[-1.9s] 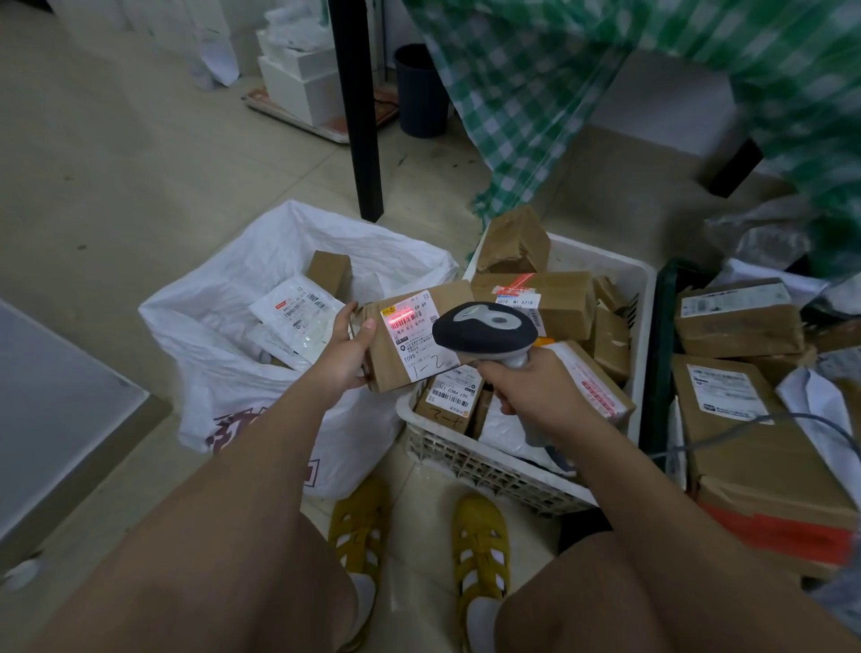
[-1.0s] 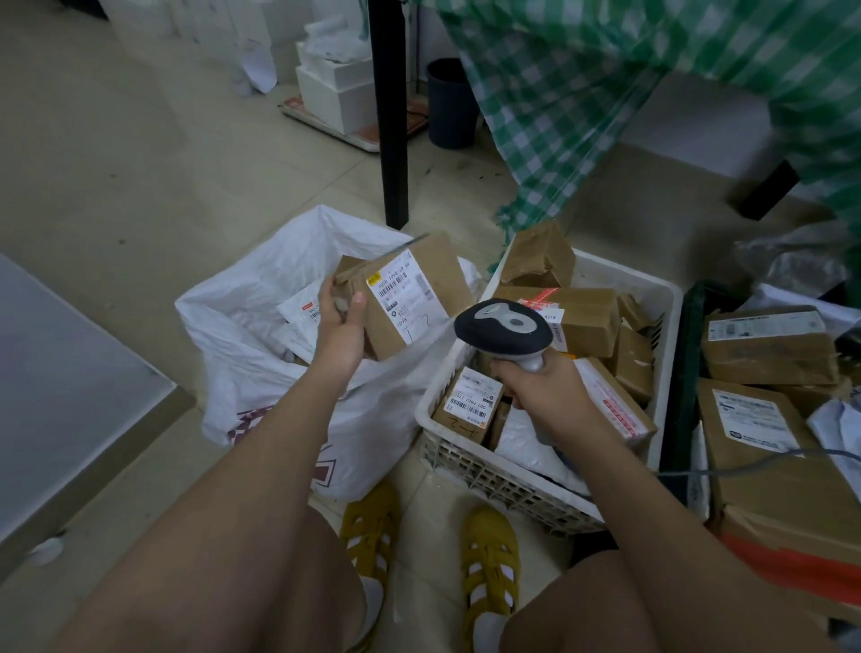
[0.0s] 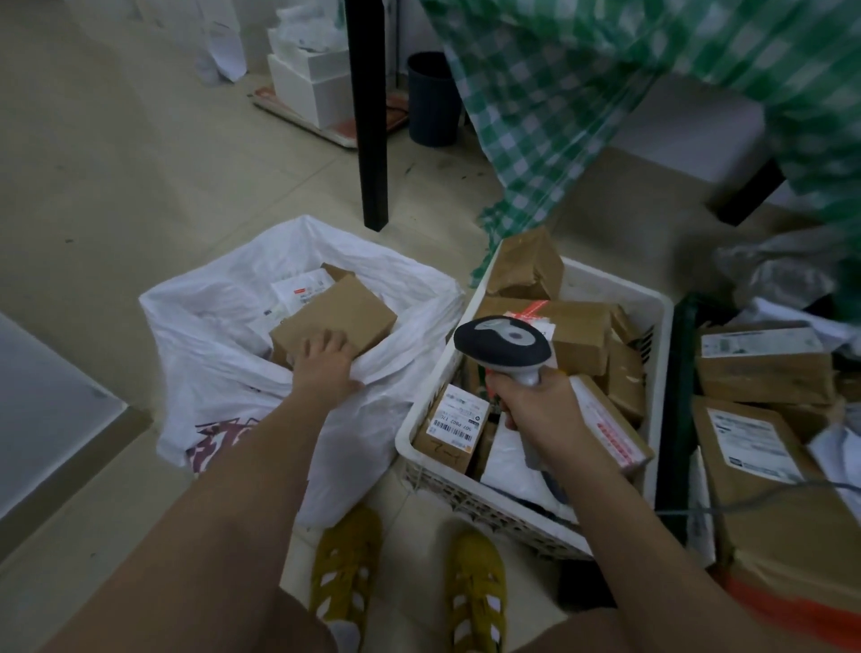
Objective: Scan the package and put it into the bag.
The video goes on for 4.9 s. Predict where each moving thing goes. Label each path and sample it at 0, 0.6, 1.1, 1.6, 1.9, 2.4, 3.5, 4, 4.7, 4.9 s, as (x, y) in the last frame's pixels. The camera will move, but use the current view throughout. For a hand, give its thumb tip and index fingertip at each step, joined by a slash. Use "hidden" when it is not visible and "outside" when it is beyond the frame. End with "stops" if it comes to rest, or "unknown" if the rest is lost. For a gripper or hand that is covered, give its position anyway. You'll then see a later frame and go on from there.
handheld barcode scanner: (504, 350) (504, 345) (504, 347) (501, 346) (522, 347) (600, 356) (586, 338) (595, 326) (509, 311) (504, 310)
cardboard box with yellow-cornered label: (334, 323) (329, 340) (324, 356) stops
small cardboard box marked 4-2: (453, 425) (453, 425) (453, 425) (453, 425) (453, 425) (453, 425) (495, 386) (492, 328) (439, 347) (434, 344)
left hand: (359, 376)/(350, 341) (314, 322)/(309, 322) (314, 344)/(302, 343) (353, 407)/(313, 407) (410, 362)/(407, 345) (490, 431)/(498, 389) (512, 392)/(469, 314) (475, 352)/(444, 343) (419, 354)/(430, 353) (419, 364)/(410, 345)
right hand: (493, 376)/(499, 395) (492, 373)/(498, 387) (491, 373)/(497, 386) (488, 372)/(499, 385) (508, 376)/(519, 386) (580, 385)/(592, 402) (561, 359)/(565, 365) (556, 328)/(591, 329) (474, 328)/(498, 316) (469, 333)/(491, 316)

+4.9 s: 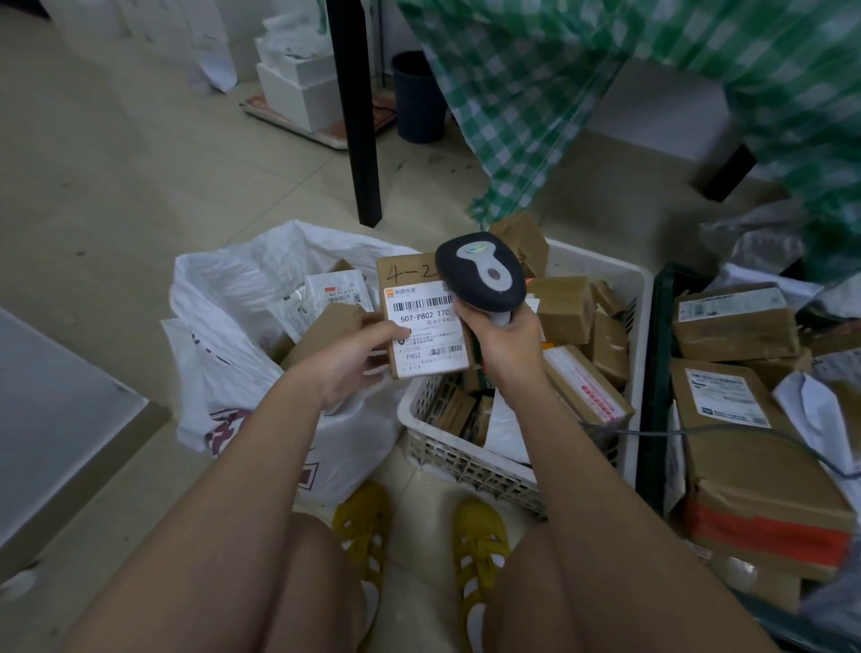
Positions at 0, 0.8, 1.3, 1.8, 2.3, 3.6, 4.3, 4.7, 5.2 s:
handheld barcode scanner: (483, 279) (497, 317) (499, 316) (499, 315) (455, 293) (662, 313) (699, 306) (607, 281) (532, 288)
small cardboard box marked 4-2: (422, 314) (403, 293) (402, 292) (401, 291) (291, 241) (272, 345) stops
cardboard box with pink-printed white tape: (587, 388) (587, 388) (587, 388) (587, 388) (587, 388) (576, 395) (572, 360) (488, 333) (449, 342)
left hand: (411, 332)/(402, 319) (407, 320)/(396, 305) (406, 320)/(394, 302) (402, 319)/(391, 305) (307, 280)/(239, 228) (570, 413)/(602, 391) (594, 383)/(560, 322) (469, 282)/(427, 275) (428, 350)/(387, 288)
right hand: (452, 301)/(473, 286) (484, 344)/(493, 361) (487, 350)/(496, 360) (487, 346)/(500, 366) (445, 320)/(464, 340) (636, 330)/(641, 354) (667, 316)/(668, 340) (571, 285)/(581, 289) (500, 298)/(517, 303)

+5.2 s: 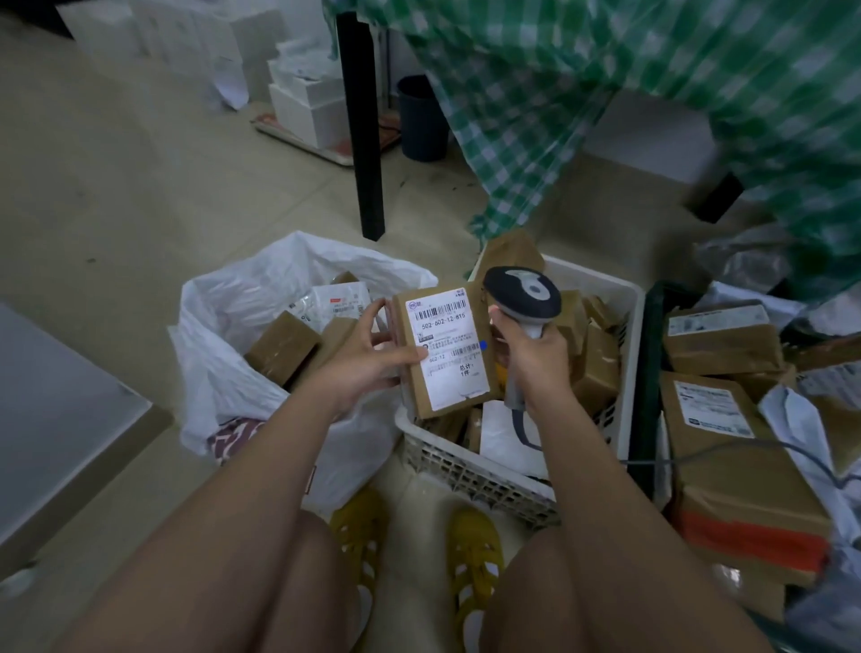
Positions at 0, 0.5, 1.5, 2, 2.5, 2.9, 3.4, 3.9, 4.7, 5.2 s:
handheld barcode scanner: (523, 300) (485, 338) (490, 318) (450, 297) (474, 301) (597, 317) (644, 323) (644, 306) (526, 310) (460, 330)
cardboard box with pink-printed white tape: (445, 350) (416, 339) (371, 295) (318, 299) (300, 368) stops
long cardboard box with red tape: (565, 319) (565, 319) (565, 319) (565, 319) (565, 319) (565, 319) (535, 313) (549, 286) (418, 319) (389, 334)
left hand: (425, 357)/(388, 299) (405, 352)/(361, 298) (365, 307)/(298, 275) (326, 323)/(317, 262) (337, 362)/(337, 332) (478, 334)/(480, 316) (572, 349)/(572, 281) (554, 305)/(517, 247) (369, 283)/(341, 296) (358, 294)/(329, 298)
right hand: (494, 309)/(510, 314) (473, 365)/(488, 384) (478, 344)/(488, 367) (438, 321)/(450, 339) (460, 323)/(469, 344) (573, 330)/(574, 345) (622, 329)/(617, 343) (608, 309)/(608, 319) (500, 323)/(516, 327) (449, 360)/(457, 337)

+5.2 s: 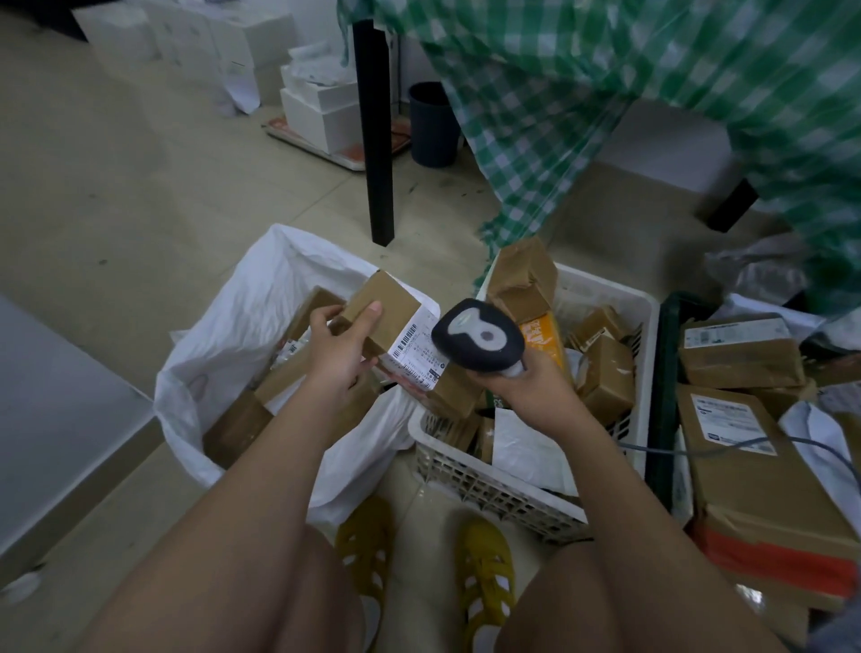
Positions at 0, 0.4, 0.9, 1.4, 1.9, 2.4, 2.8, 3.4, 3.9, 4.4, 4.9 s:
handheld barcode scanner: (480, 341) (495, 326) (520, 309) (518, 306) (511, 339) (514, 346) (514, 345) (489, 320) (444, 314) (443, 315) (546, 321)
long cardboard box with red tape: (410, 345) (434, 368) (463, 348) (462, 342) (443, 332) (441, 331) (439, 329) (311, 295) (323, 330) (345, 358) (326, 369)
left hand: (377, 303)/(346, 306) (402, 294)/(372, 297) (461, 346)/(423, 302) (467, 383)/(408, 296) (447, 373)/(414, 323) (450, 369)/(410, 318) (448, 370)/(405, 317) (340, 318)/(289, 285) (327, 374)/(300, 316) (332, 362)/(337, 335) (411, 327)/(419, 312)
right hand: (469, 371)/(476, 348) (471, 354)/(487, 350) (481, 337)/(510, 316) (485, 329)/(512, 313) (488, 364)/(504, 378) (499, 378)/(511, 391) (499, 380)/(508, 386) (474, 344)/(483, 353) (432, 334)/(438, 346) (429, 336)/(438, 343) (526, 336)/(530, 349)

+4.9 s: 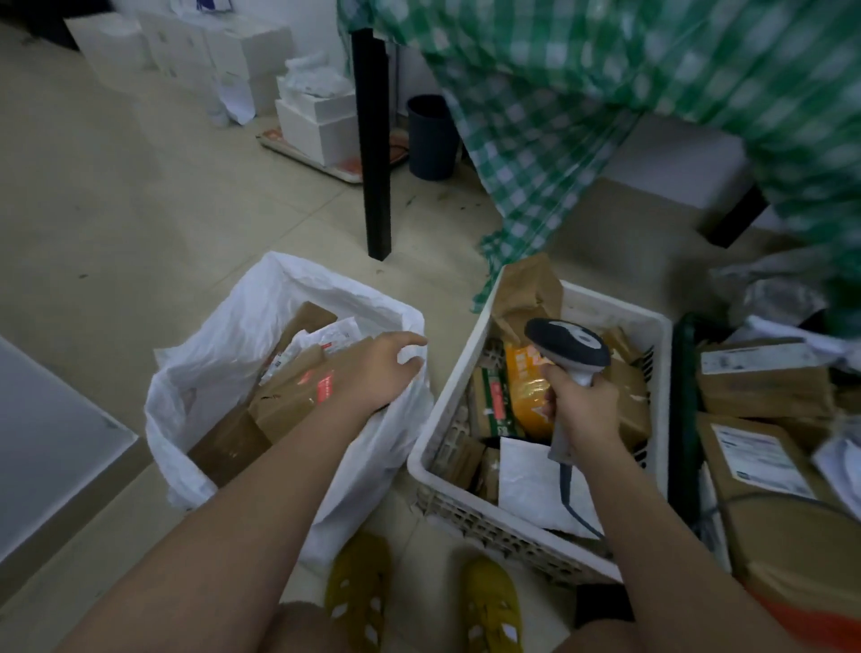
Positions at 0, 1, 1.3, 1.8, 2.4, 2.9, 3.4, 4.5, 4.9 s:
handheld barcode scanner: (568, 351) (607, 320) (627, 327) (633, 347) (596, 341) (564, 355) (575, 390) (449, 317) (440, 330)
white woven sack: (289, 401) (273, 385) stops
worn cardboard box marked 3: (527, 296) (539, 298) (545, 313) (524, 363) (494, 395) (481, 380) (474, 370) (308, 338) (318, 363)
left hand: (417, 354)/(425, 338) (531, 308)/(547, 277) (542, 311)/(530, 273) (492, 318)/(476, 335) (483, 380)/(463, 343) (476, 380)/(439, 346) (466, 377)/(427, 345) (324, 353)/(301, 298) (342, 362)/(311, 323)
right hand: (545, 368)/(550, 382) (585, 324)/(593, 332) (596, 336)/(598, 343) (594, 350)/(610, 363) (557, 346)/(576, 361) (541, 376)/(546, 385) (556, 427)/(570, 448) (439, 346)/(448, 353) (432, 362)/(440, 369)

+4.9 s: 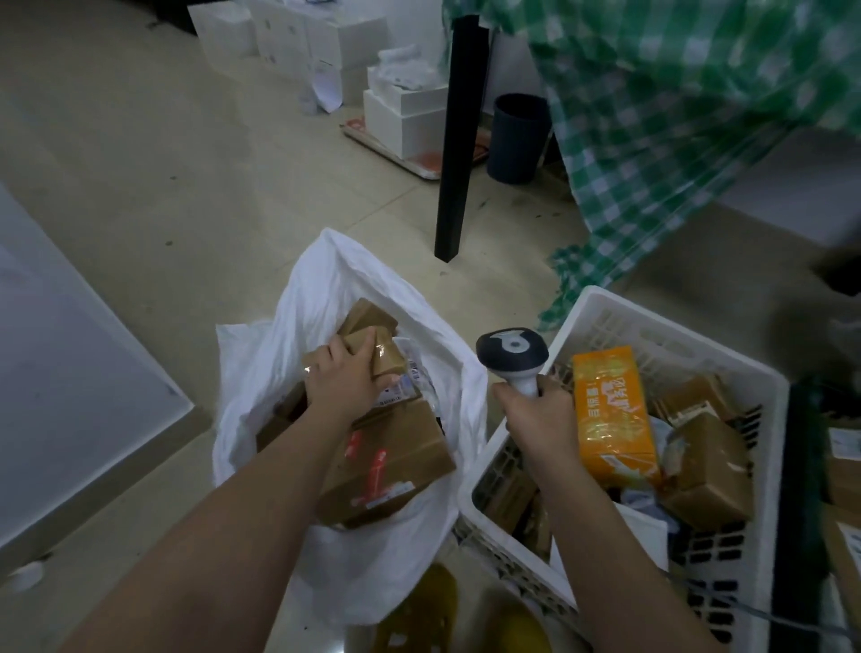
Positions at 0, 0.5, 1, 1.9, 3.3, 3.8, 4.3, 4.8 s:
handheld barcode scanner: (513, 355) (474, 308) (448, 308) (541, 113) (819, 488) (749, 465) (819, 447) (763, 445)
white woven sack: (350, 424) (351, 421) (361, 414) (360, 319) (377, 362) stops
worn cardboard box marked 3: (370, 366) (359, 366) (364, 347) stops
flat white mailer: (619, 545) (619, 545) (619, 545) (619, 545) (619, 545) (606, 555) (684, 456) (605, 490)
left hand: (396, 371)/(370, 325) (341, 351)/(337, 343) (292, 351)/(264, 360) (159, 162)/(185, 152) (637, 470)/(646, 454) (584, 517)/(587, 482) (638, 444)/(646, 444) (554, 441)/(543, 406)
right hand: (499, 391)/(507, 400) (463, 335)/(465, 345) (444, 339)/(456, 328) (509, 183)/(531, 166) (782, 503)/(777, 510) (716, 478)/(719, 487) (746, 428)/(769, 447) (663, 487)/(695, 470)

